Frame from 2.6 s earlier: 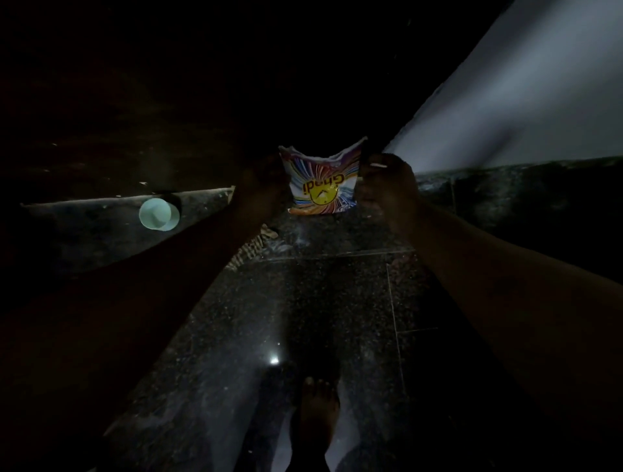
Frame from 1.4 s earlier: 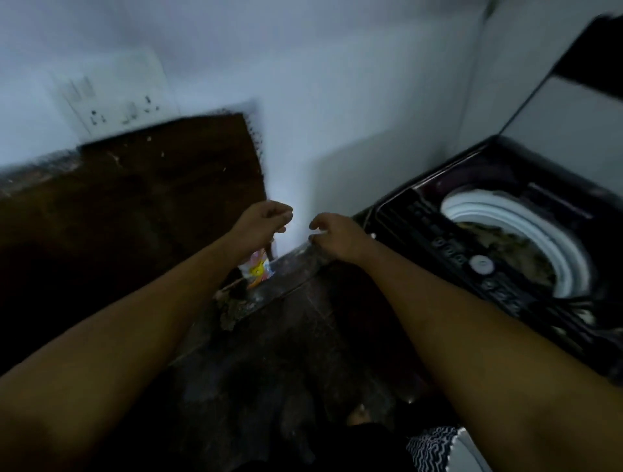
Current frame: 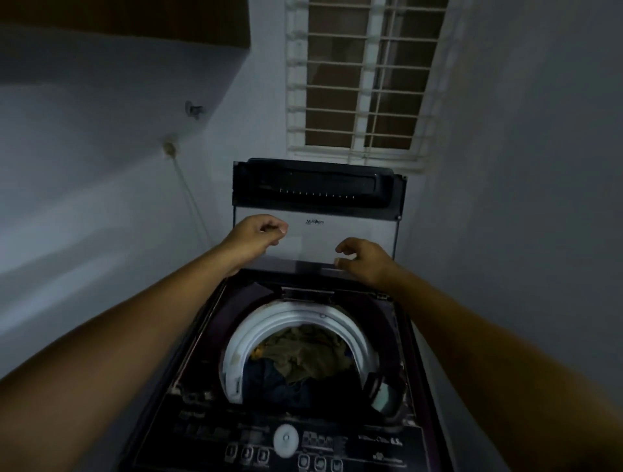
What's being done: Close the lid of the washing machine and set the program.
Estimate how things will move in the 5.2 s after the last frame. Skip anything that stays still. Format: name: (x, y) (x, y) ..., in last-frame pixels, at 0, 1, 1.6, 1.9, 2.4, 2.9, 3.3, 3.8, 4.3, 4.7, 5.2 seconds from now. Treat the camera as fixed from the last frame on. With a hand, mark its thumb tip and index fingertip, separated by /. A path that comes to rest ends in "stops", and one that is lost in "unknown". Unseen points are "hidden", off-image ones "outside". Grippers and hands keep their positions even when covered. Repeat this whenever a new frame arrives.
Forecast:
washing machine lid with glass window: (316, 216) (308, 219) (307, 230) (301, 266) (297, 322) (298, 338) stops
left hand: (284, 230)/(288, 227) (291, 187)/(288, 155) (278, 187)/(280, 183) (275, 256)/(273, 254) (261, 388)/(264, 332) (258, 392)/(263, 358) (247, 447)/(241, 388) outside/(239, 402) outside/(224, 448) outside/(226, 447) outside/(225, 448)
right hand: (336, 260)/(337, 251) (325, 194)/(336, 163) (343, 193)/(349, 189) (338, 262)/(342, 256) (328, 389)/(333, 341) (335, 419)/(334, 375) (320, 450)/(337, 398) (319, 471)/(337, 411) outside/(348, 462) outside/(347, 461) outside/(346, 460)

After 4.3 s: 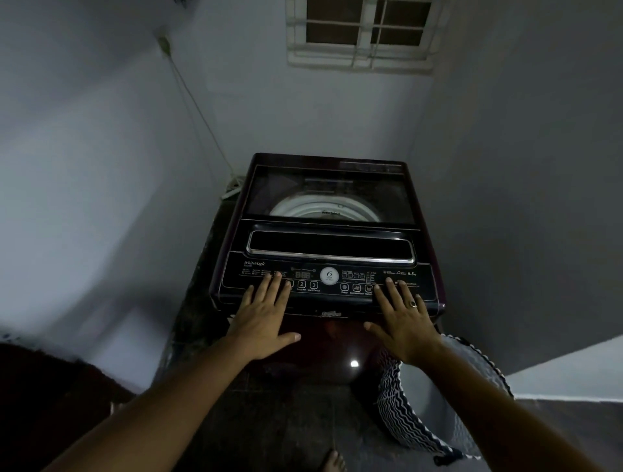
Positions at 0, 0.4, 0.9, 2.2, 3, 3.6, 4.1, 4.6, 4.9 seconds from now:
left hand: (301, 334)/(287, 280) (297, 334)/(288, 280) (297, 344)/(287, 281) (304, 346)/(288, 280) (316, 344)/(301, 280) (312, 344)/(300, 279) (312, 347)/(299, 279) (318, 327)/(310, 284) (317, 327)/(315, 280)
right hand: (367, 320)/(379, 284) (362, 329)/(378, 284) (359, 337)/(377, 284) (358, 343)/(377, 284) (374, 339)/(384, 281) (371, 343)/(384, 283) stops

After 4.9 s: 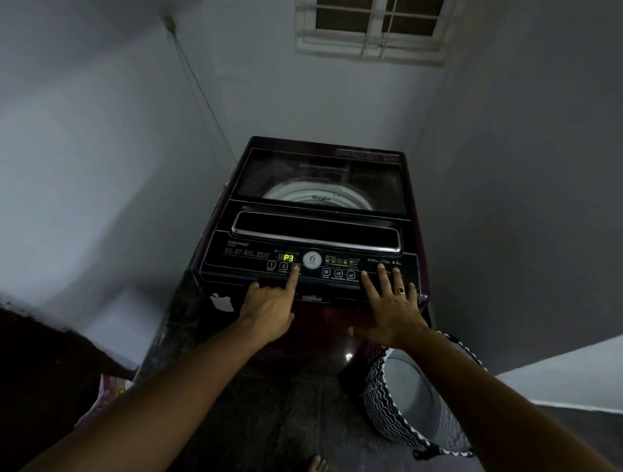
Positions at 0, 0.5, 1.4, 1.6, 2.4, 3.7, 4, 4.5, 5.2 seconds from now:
left hand: (295, 309)/(295, 263) (283, 299)/(280, 265) (262, 322)/(256, 257) (260, 326)/(255, 258) stops

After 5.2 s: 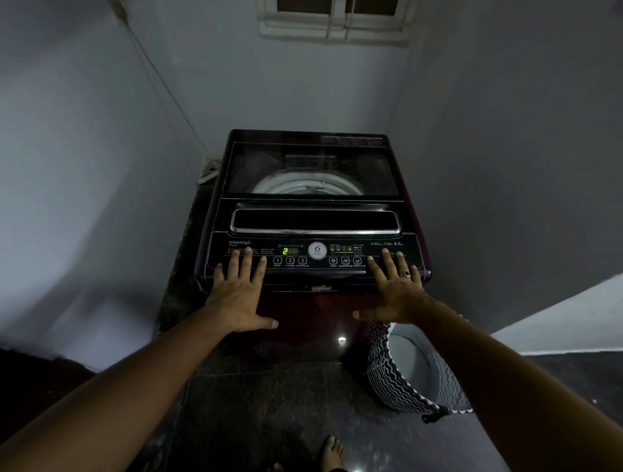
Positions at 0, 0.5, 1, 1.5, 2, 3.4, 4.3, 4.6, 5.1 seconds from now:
left hand: (279, 327)/(261, 255) (279, 327)/(262, 256) (280, 327)/(261, 256) (284, 324)/(262, 255) (289, 320)/(264, 254) stops
right hand: (353, 316)/(372, 255) (354, 316)/(372, 256) (353, 316)/(372, 256) (356, 319)/(371, 256) (359, 322)/(373, 256) stops

